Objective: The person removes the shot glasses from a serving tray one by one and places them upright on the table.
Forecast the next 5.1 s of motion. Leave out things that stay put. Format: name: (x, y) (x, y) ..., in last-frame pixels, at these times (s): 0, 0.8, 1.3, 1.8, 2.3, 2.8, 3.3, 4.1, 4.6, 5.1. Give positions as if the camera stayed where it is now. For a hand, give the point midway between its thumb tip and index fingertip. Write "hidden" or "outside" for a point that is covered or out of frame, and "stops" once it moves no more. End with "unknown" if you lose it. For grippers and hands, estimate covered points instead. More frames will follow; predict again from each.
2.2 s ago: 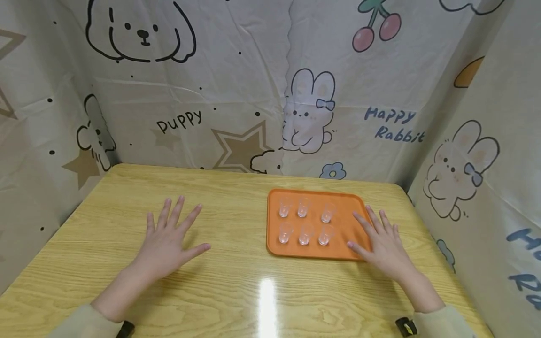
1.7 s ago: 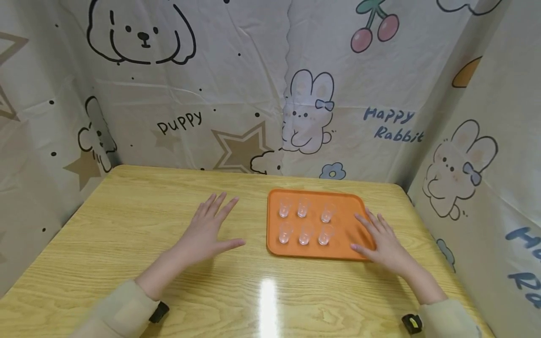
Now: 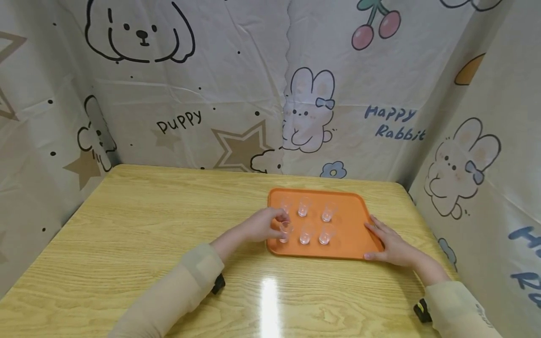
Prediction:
clear shot glass: (285, 233) (267, 204) (247, 183) (240, 182) (241, 188) stops
left hand: (287, 229) (268, 201) (250, 180) (242, 177) (244, 183) (246, 184) (249, 181) (267, 198) (288, 220) (300, 230)

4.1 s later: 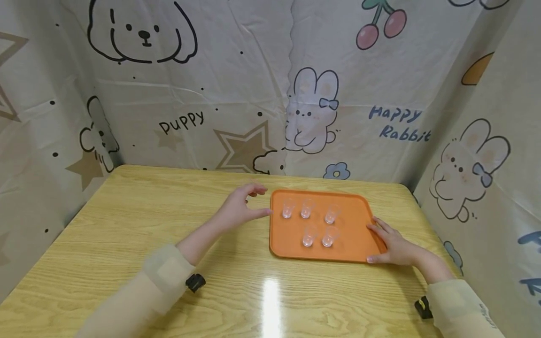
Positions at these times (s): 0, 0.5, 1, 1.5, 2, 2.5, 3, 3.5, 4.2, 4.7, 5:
clear shot glass: (308, 238) (308, 238) (308, 238) (308, 236) (305, 238) (298, 227) (270, 195) (238, 172) (227, 187) stops
left hand: (270, 199) (290, 222) (303, 232) (310, 236) (307, 235) (299, 224) (273, 194) (239, 170) (228, 182) stops

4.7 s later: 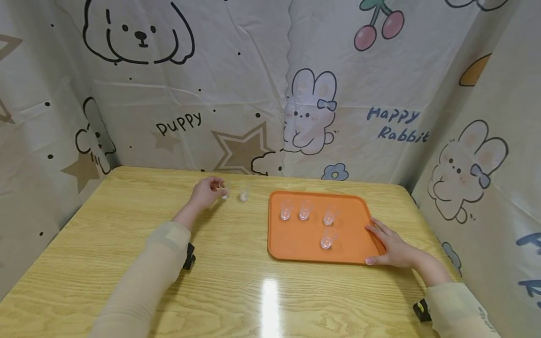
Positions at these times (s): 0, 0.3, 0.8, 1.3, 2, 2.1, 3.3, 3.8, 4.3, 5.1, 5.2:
clear shot glass: (326, 239) (326, 239) (326, 239) (326, 239) (326, 239) (326, 239) (323, 240) (309, 222) (273, 186) (209, 169) (208, 172)
left hand: (226, 185) (225, 181) (234, 181) (265, 193) (320, 223) (323, 224) (328, 235) (313, 218) (278, 181) (215, 163) (213, 166)

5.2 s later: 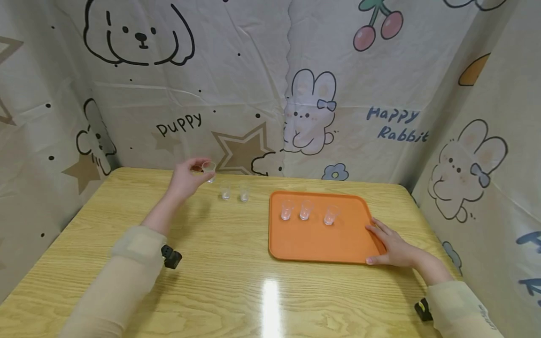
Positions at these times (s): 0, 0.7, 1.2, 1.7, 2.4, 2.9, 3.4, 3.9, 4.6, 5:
clear shot glass: (209, 173) (206, 190) stops
clear shot glass: (286, 212) (286, 212) (286, 212) (286, 212) (286, 212) (286, 212) (285, 211) (284, 210) (267, 200) (252, 206)
left hand: (213, 166) (209, 181) (208, 178) (220, 173) (269, 187) (282, 199) (288, 205) (287, 206) (269, 196) (254, 202)

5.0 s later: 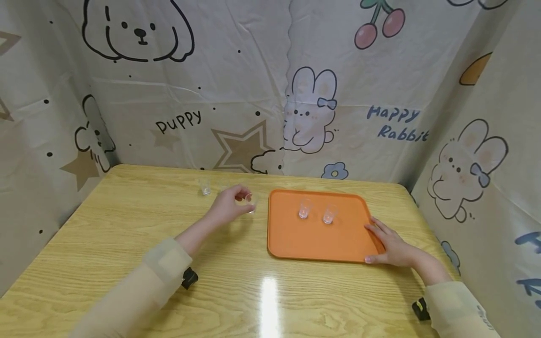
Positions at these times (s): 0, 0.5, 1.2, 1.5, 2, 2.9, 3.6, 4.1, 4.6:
clear shot glass: (251, 205) (242, 215) stops
clear shot glass: (303, 210) (303, 210) (303, 210) (303, 210) (303, 210) (303, 210) (299, 209) (287, 198) (258, 184)
left hand: (253, 201) (244, 210) (247, 201) (257, 192) (283, 184) (305, 199) (303, 202) (290, 191) (260, 178)

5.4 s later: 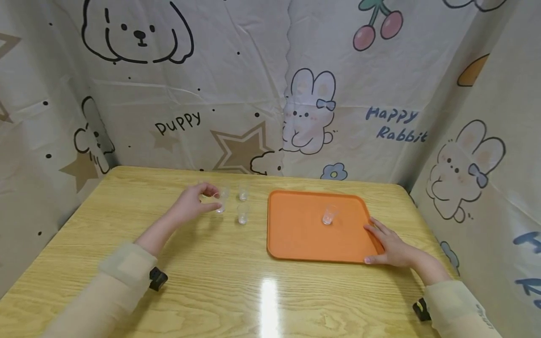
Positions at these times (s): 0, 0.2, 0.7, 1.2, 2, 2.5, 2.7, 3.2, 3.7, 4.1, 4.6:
clear shot glass: (220, 203) (219, 212) stops
clear shot glass: (327, 217) (327, 217) (327, 217) (327, 217) (327, 217) (327, 217) (327, 217) (327, 217) (330, 219) (321, 214) (302, 194)
left hand: (221, 197) (221, 203) (223, 204) (232, 192) (285, 181) (314, 185) (321, 193) (329, 207) (333, 214) (326, 208) (306, 188)

